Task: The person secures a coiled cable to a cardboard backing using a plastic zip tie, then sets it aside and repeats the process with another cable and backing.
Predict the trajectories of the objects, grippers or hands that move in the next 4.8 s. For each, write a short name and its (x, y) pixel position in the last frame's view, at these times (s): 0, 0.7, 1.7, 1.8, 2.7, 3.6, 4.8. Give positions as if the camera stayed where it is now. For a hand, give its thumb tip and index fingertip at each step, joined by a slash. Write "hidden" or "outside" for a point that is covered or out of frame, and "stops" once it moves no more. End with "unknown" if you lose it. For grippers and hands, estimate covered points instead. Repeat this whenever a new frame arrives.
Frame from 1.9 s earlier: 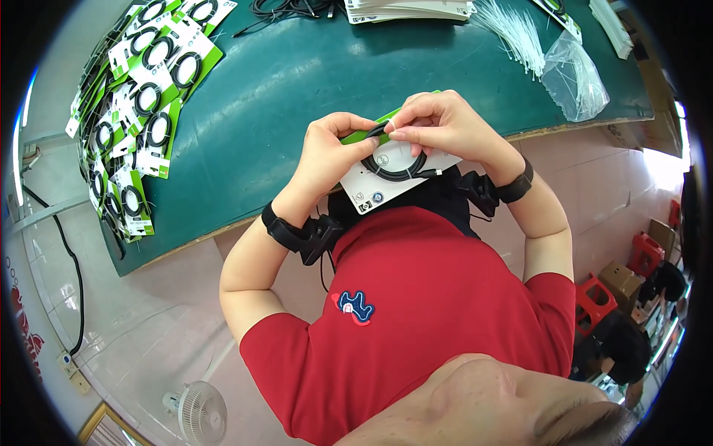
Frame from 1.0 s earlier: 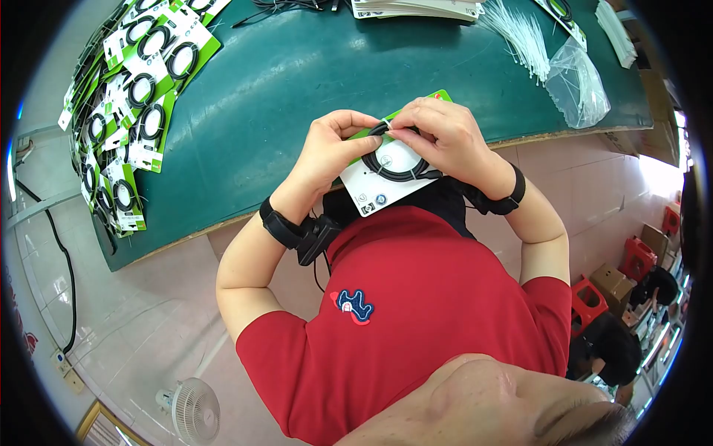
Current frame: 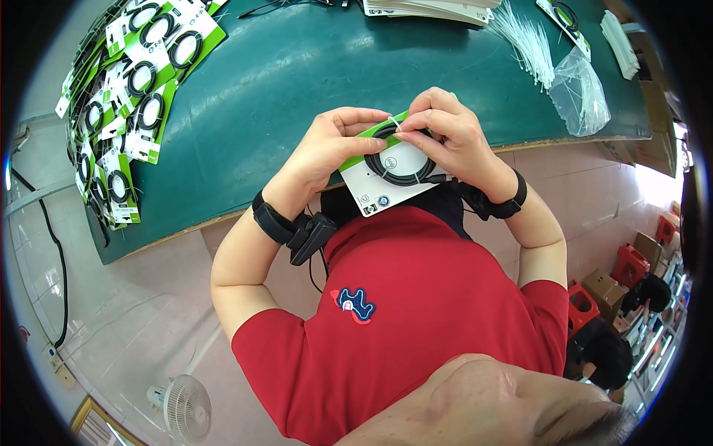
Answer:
green and white cardboard backing: (401, 157) (404, 158) (454, 140) (454, 142) (432, 118) (402, 124) (413, 182)
coiled black cable: (400, 155) (402, 157) (426, 152) (425, 159) (407, 130) (395, 121) (412, 182)
white zip tie: (396, 123) (392, 128) (403, 124) (401, 133) (373, 101) (394, 102) (403, 149)
left hand: (385, 144)/(387, 119) (385, 148)/(390, 121) (399, 146)/(402, 107) (397, 148)/(404, 109) (384, 121)/(379, 92) (380, 120)/(380, 91) (396, 168)/(397, 147)
right hand: (404, 137)/(405, 129) (414, 136)/(414, 126) (454, 131)/(435, 98) (471, 123)/(432, 106) (502, 72)/(498, 63) (406, 120)/(398, 116) (411, 160)/(414, 155)

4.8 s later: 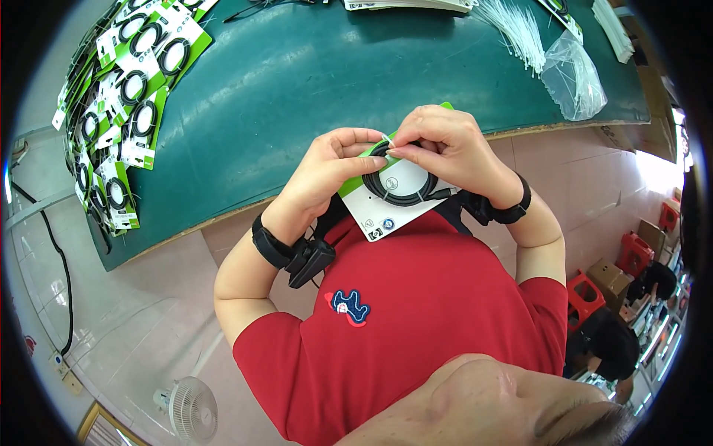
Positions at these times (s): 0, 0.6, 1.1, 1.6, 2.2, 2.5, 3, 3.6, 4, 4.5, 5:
green and white cardboard backing: (401, 174) (402, 174) (399, 174) (399, 173) (399, 171) (399, 171) (401, 170) (401, 165) (435, 133) (435, 120) (428, 119)
coiled black cable: (400, 174) (398, 172) (397, 172) (397, 171) (396, 169) (397, 168) (399, 167) (399, 165) (411, 145) (409, 131) (408, 126)
white zip tie: (388, 140) (387, 139) (386, 139) (388, 138) (385, 135) (383, 134) (384, 137) (385, 135) (383, 117) (382, 109) (383, 106)
right hand: (397, 151)/(399, 146) (399, 154)/(400, 144) (397, 148)/(398, 144) (399, 155)/(399, 147) (394, 151)/(395, 143) (395, 152)/(395, 144) (398, 151)/(397, 143) (410, 140)/(403, 133) (440, 123)/(432, 90) (412, 138)/(403, 97) (407, 133)/(397, 96)

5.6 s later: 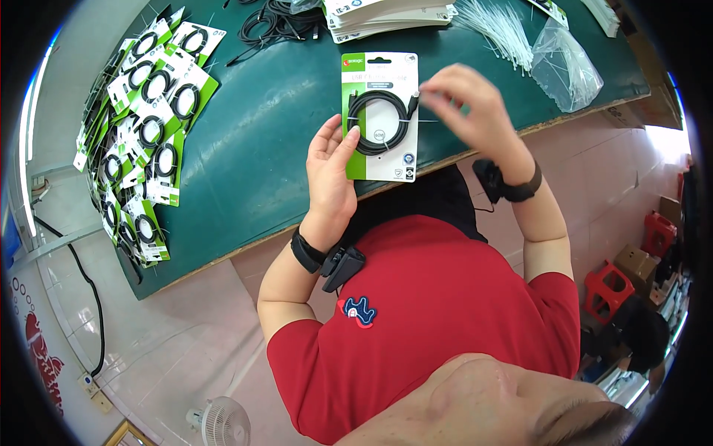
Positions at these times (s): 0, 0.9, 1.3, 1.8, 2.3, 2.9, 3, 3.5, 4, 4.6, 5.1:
green and white cardboard backing: (380, 115) (389, 133) (389, 132) (389, 130) (388, 126) (383, 137) (379, 138) (378, 133) stops
coiled black cable: (378, 122) (392, 137) (391, 136) (392, 134) (391, 130) (384, 140) (379, 142) (379, 136) stops
left hand: (356, 132)/(343, 116) (386, 171)/(386, 153) (387, 169)/(385, 154) (389, 166)/(385, 152) (391, 163)/(387, 149) (378, 170)/(375, 159) stops
right hand: (426, 112)/(421, 92) (422, 157)/(414, 150) (425, 155)/(414, 148) (424, 152)/(415, 145) (421, 152)/(410, 145) (442, 113)/(434, 106) (449, 120)/(441, 114) (414, 150)/(406, 142) (410, 155)/(405, 142) stops

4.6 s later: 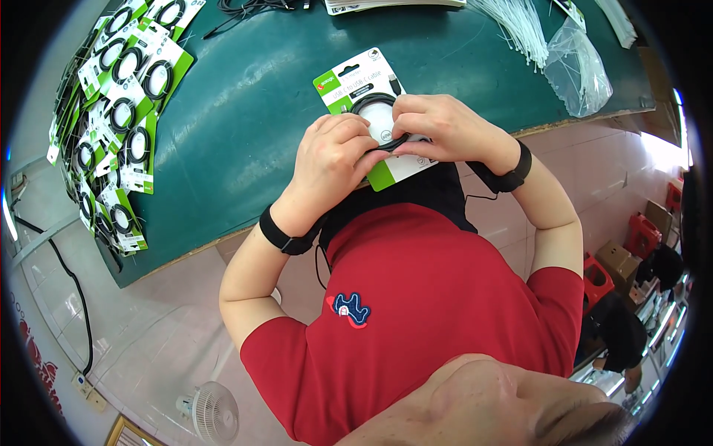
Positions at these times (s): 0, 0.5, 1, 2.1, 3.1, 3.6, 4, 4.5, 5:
green and white cardboard backing: (373, 117) (373, 116) (377, 116) (371, 111) (376, 103) (366, 97) (375, 104) (385, 101) (373, 130)
coiled black cable: (377, 122) (377, 121) (384, 117) (377, 112) (387, 131) (378, 112) (382, 119) (389, 118) (374, 146)
white zip tie: hidden hidden hidden (355, 125) (352, 127) (350, 128) (350, 129) (355, 130) (345, 158)
left hand: (380, 156)/(373, 147) (381, 154)/(374, 145) (371, 133)/(369, 118) (344, 128)/(308, 91) (387, 135)/(377, 118) (372, 127)/(368, 107) (371, 127)/(374, 105) (381, 138)/(378, 102) (365, 174)/(364, 134)
right hand: (402, 153)/(406, 135) (403, 151)/(406, 135) (403, 116)/(395, 96) (407, 143)/(398, 132) (367, 121)/(382, 102) (401, 124)/(403, 106) (416, 156)/(413, 140) (425, 110)/(420, 83) (523, 48)/(527, 48)

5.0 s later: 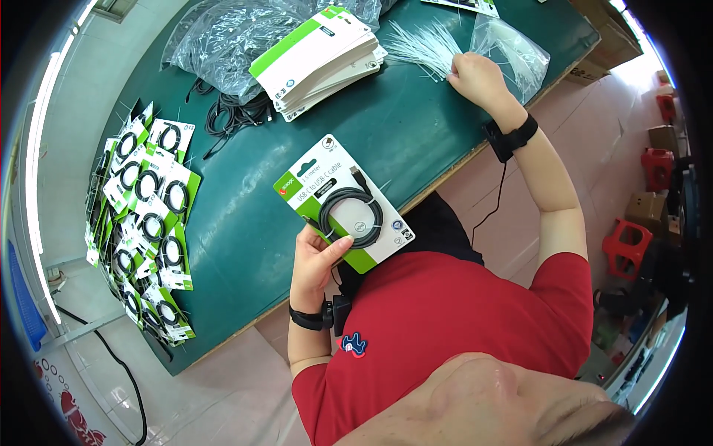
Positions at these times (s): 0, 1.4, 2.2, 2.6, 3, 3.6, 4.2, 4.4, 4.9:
green and white cardboard backing: (345, 204) (369, 264) (376, 266) (375, 273) (391, 275) (399, 276) (384, 271) (359, 251) (322, 221)
coiled black cable: (350, 216) hidden hidden hidden hidden hidden hidden hidden (327, 230)
white zip tie: (331, 233) (350, 223) (349, 235) (349, 241) (374, 245) (387, 250) (351, 235) (331, 201) (318, 195)
white zip tie: hidden (378, 122) (400, 121) (398, 161) (386, 170) (375, 176) (370, 173) (368, 168) (370, 164)
left hand: (349, 241)/(340, 210) (373, 264)/(369, 242) (370, 265)/(367, 248) (371, 269)/(369, 255) (380, 273)/(384, 263) (383, 275)/(393, 268) (378, 262)/(378, 247) (363, 245)/(347, 219) (339, 219)/(320, 193)
right hand: (450, 72)/(454, 69) (396, 148)/(381, 147) (408, 114)/(407, 110) (392, 132)/(401, 133) (369, 139)/(385, 138) (360, 160)/(374, 158) (358, 165)/(371, 166) (358, 163)/(365, 164) (358, 171)/(367, 177)

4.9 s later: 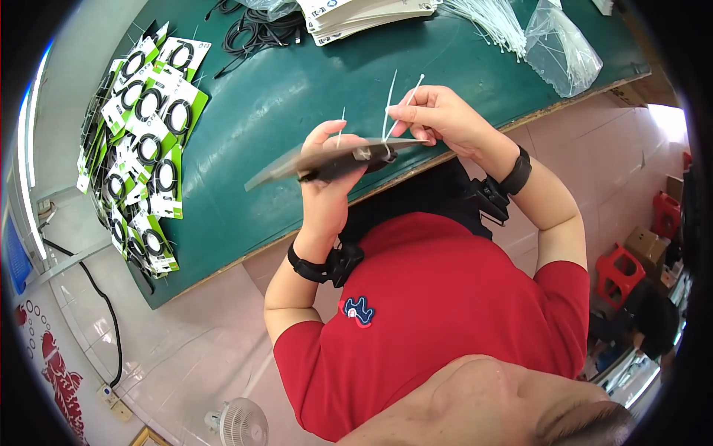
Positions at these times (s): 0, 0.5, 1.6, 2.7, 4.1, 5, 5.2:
green and white cardboard backing: (340, 156) (320, 137) (331, 133) (363, 121) (412, 141) (347, 113) (345, 113)
coiled black cable: (343, 167) (330, 149) (335, 146) (368, 128) hidden (352, 115) (351, 116)
white zip tie: (341, 126) hidden hidden (344, 147) (338, 110) (332, 135) (331, 135)
white zip tie: (405, 106) (410, 103) (419, 125) (406, 135) hidden (381, 131) (380, 131)
left hand: (359, 158)/(343, 125) (339, 156)/(345, 129) (344, 158)/(351, 125) (370, 154)/(361, 122) (364, 153)/(364, 130) (354, 134)/(352, 117) (354, 135)/(351, 118)
right hand: (391, 110)/(399, 119) (391, 123)/(400, 130) (391, 154)/(383, 150) (407, 154)/(395, 145) (398, 138)/(391, 148) (394, 140)/(390, 133) (393, 141)/(391, 134)

